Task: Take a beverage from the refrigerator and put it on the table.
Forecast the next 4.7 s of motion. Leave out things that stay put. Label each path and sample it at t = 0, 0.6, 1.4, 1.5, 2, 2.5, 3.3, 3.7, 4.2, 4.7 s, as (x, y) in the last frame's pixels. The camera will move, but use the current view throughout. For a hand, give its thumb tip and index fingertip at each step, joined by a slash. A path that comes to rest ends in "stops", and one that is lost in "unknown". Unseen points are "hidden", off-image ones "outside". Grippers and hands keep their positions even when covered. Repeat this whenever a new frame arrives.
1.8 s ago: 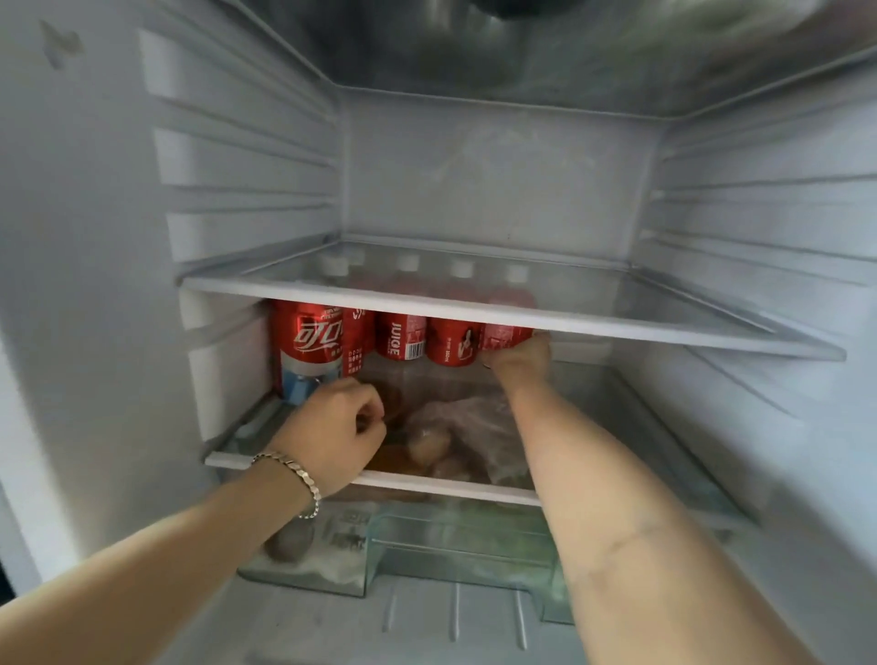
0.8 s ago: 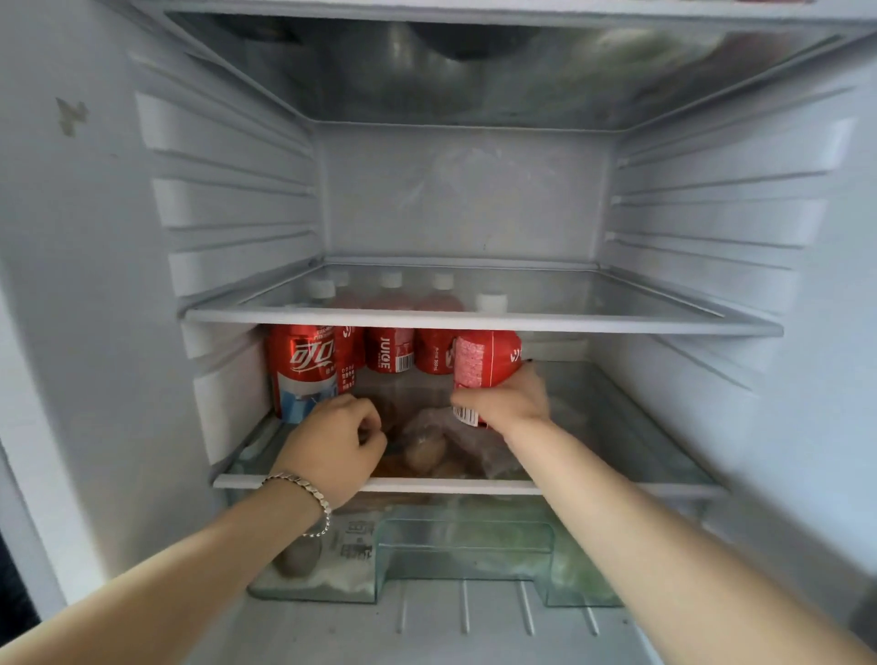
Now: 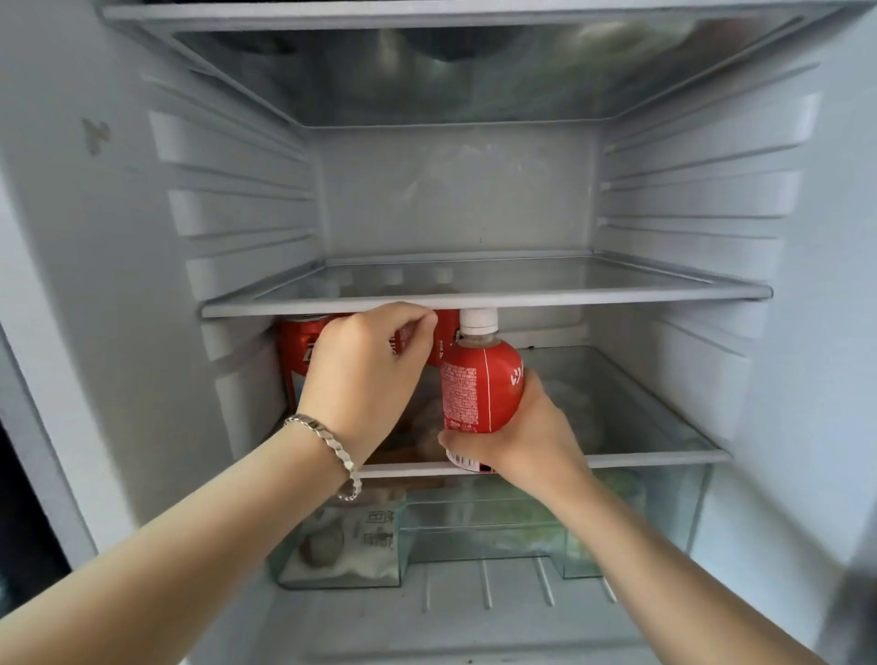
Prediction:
red juice bottle with white cap: (481, 392) (390, 449) (325, 442) (324, 443) (331, 447) (332, 486) (181, 606) (151, 610) (146, 625) hidden
red juice bottle with white cap: (443, 329) (443, 329) (439, 332) (441, 339) (472, 396) (433, 416) (335, 488) (309, 492) (320, 516) outside
red cola can: (299, 354) (299, 354) (299, 354) (299, 354) (299, 354) (299, 354) (299, 354) (316, 367) (393, 412) outside
left hand: (429, 310)/(435, 314) (437, 356)/(375, 377) (350, 317)/(319, 354) (349, 318)/(316, 356) (384, 322)/(332, 360) (440, 444)/(401, 330) (350, 419)/(302, 418) (339, 427)/(271, 433) (354, 444)/(294, 435) outside
right hand: (436, 438)/(488, 376) (341, 519)/(375, 402) (411, 349)/(446, 322) (399, 364)/(445, 332) (431, 387)/(481, 335) (382, 473)/(426, 365) (314, 395)/(346, 346) (293, 386)/(331, 331) (375, 425)/(420, 350) outside/(93, 636)

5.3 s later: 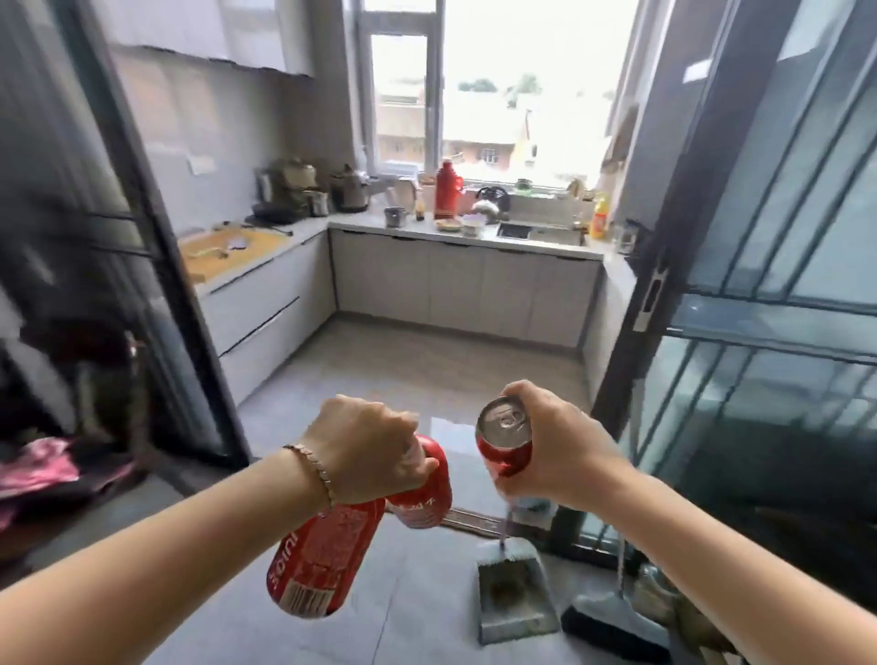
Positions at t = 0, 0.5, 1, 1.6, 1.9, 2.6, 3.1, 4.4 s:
red juice bottle with white cap: (325, 546) outside outside outside outside outside outside outside
red juice bottle with white cap: (419, 485) outside outside outside outside outside outside outside
red cola can: (507, 446) outside outside outside outside outside stops
left hand: (445, 451)/(411, 433) outside outside outside outside outside outside outside
right hand: (492, 478)/(493, 396) outside outside outside outside outside outside outside

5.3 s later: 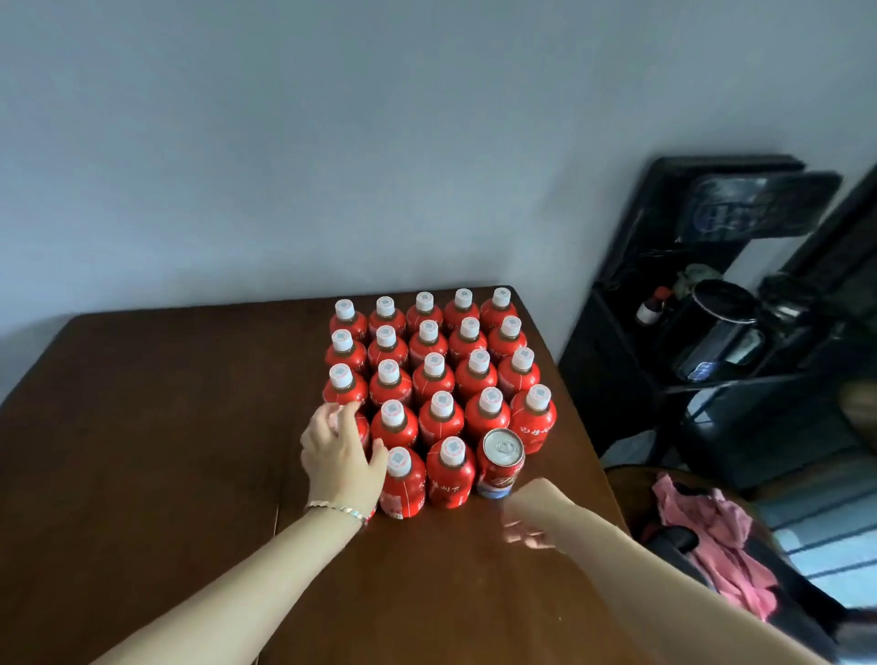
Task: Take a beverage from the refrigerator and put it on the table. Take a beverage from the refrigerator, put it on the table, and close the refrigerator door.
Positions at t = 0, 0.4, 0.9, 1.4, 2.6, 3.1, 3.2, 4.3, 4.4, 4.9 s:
left hand: (375, 440)/(354, 407) (606, 575)/(596, 574) unknown
right hand: (513, 520)/(501, 517) outside unknown

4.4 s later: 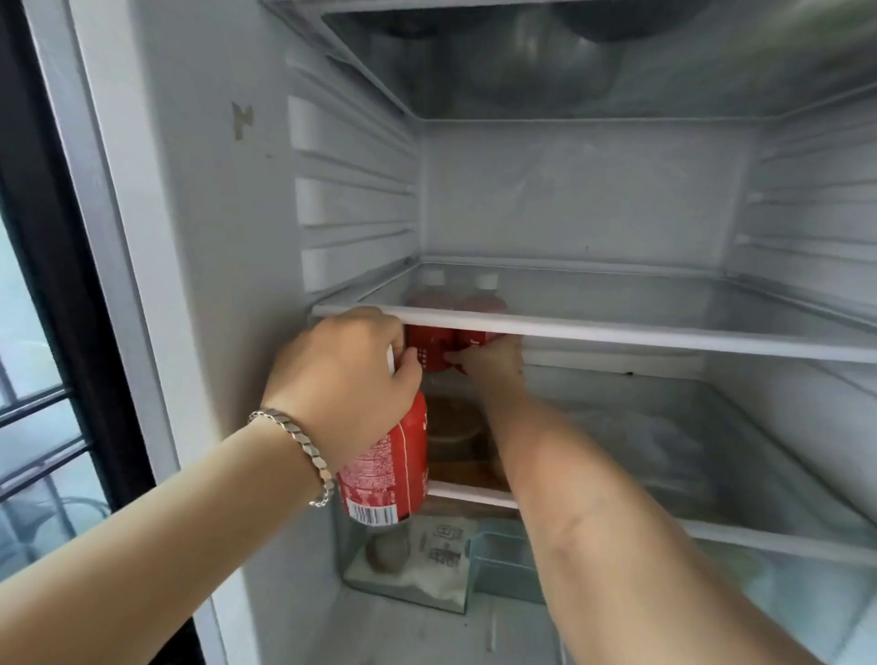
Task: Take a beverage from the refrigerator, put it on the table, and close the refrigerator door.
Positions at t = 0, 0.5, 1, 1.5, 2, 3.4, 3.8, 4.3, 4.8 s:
red juice bottle with white cap: (385, 459) (380, 462) (387, 490) (311, 589) (265, 576) (208, 612) (193, 642) hidden hidden
red juice bottle with white cap: (482, 332) (494, 410) (515, 445) (462, 500) (398, 463) (383, 513) (380, 550) hidden hidden
red juice bottle with white cap: (432, 336) (432, 336) (432, 336) (432, 336) (432, 329) (516, 449) (547, 565) hidden hidden
left hand: (413, 337)/(391, 361) (426, 339)/(398, 351) (509, 448)/(454, 344) (474, 453)/(426, 418) (438, 394)/(365, 398) (440, 439)/(374, 429) (446, 485)/(392, 450) unknown
right hand: (440, 355)/(492, 339) (442, 458)/(493, 395) (456, 511)/(504, 402) (418, 568)/(421, 448) (385, 361)/(437, 340) (511, 353)/(520, 389) (499, 436)/(541, 459) outside unknown

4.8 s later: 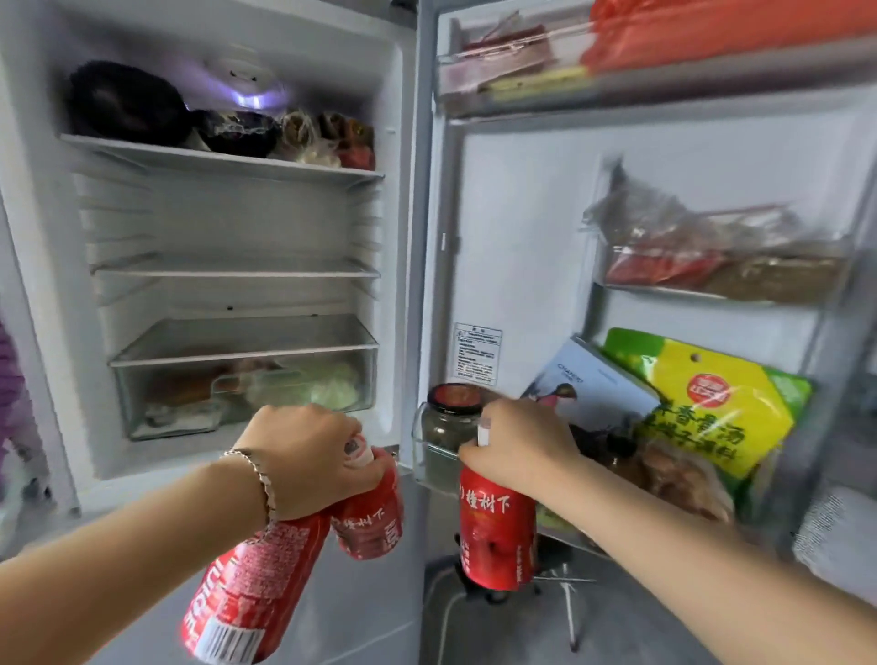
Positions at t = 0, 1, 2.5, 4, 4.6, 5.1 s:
red juice bottle with white cap: (255, 579) outside hidden outside hidden hidden
red juice bottle with white cap: (366, 503) (751, 655) hidden outside hidden hidden
red juice bottle with white cap: (496, 514) outside outside outside hidden hidden
refrigerator door: (644, 288) (644, 288) (264, 304) (3, 305) hidden hidden
left hand: (402, 448)/(353, 451) (782, 586)/(687, 564) unknown
right hand: (460, 437)/(483, 436) outside outside outside unknown

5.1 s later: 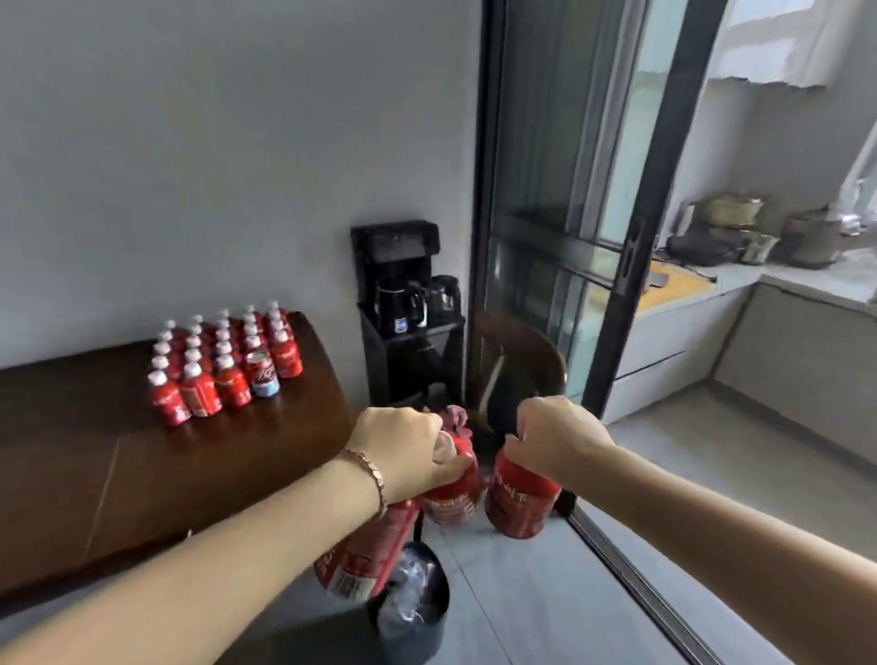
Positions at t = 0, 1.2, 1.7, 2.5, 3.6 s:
red juice bottle with white cap: (367, 543) (146, 383) (160, 378) (155, 390) (145, 419)
red juice bottle with white cap: (451, 483) (192, 357) (202, 355) (198, 377) (191, 416)
red juice bottle with white cap: (522, 487) (269, 357) (278, 369) stops
left hand: (477, 449)/(434, 441) (201, 353)/(173, 360) (208, 353)/(186, 361) (199, 364)/(180, 372) (160, 404)/(145, 423)
right hand: (501, 425)/(518, 430) (269, 344)/(279, 349) (291, 351)/(294, 374) (187, 401)/(203, 381) (173, 433)/(206, 412)

